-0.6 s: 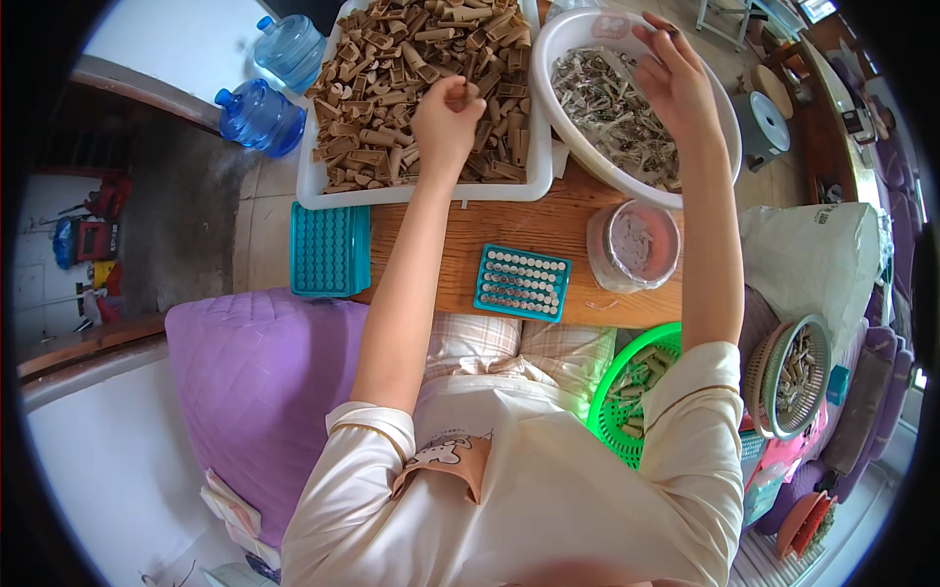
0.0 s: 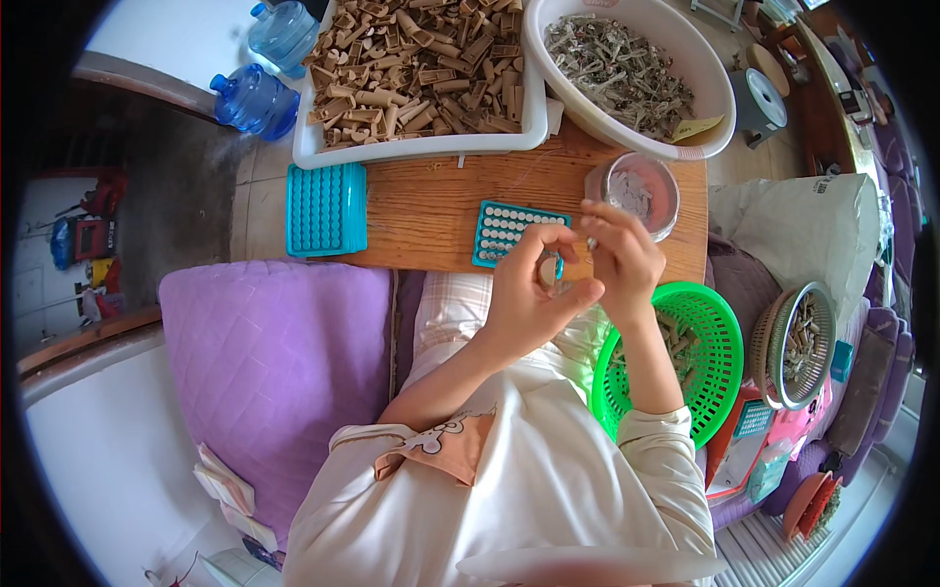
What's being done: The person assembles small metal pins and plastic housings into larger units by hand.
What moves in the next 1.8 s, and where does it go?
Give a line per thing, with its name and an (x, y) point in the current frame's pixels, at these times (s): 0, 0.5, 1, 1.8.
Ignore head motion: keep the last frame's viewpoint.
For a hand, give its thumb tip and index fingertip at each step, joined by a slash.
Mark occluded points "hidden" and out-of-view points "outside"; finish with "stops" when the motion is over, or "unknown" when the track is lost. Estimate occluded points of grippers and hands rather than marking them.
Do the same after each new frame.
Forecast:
brown plastic housings: (549, 271) (509, 294) (495, 293) (517, 276)
small metal pins: (592, 242) (578, 276) (555, 279) (560, 259)
left hand: (595, 279)/(574, 244) (556, 289)/(550, 271) (541, 292)/(534, 275) (500, 265)/(521, 246)
right hand: (594, 233)/(591, 223) (570, 278)/(587, 267) (563, 284)/(562, 265) (566, 268)/(574, 248)

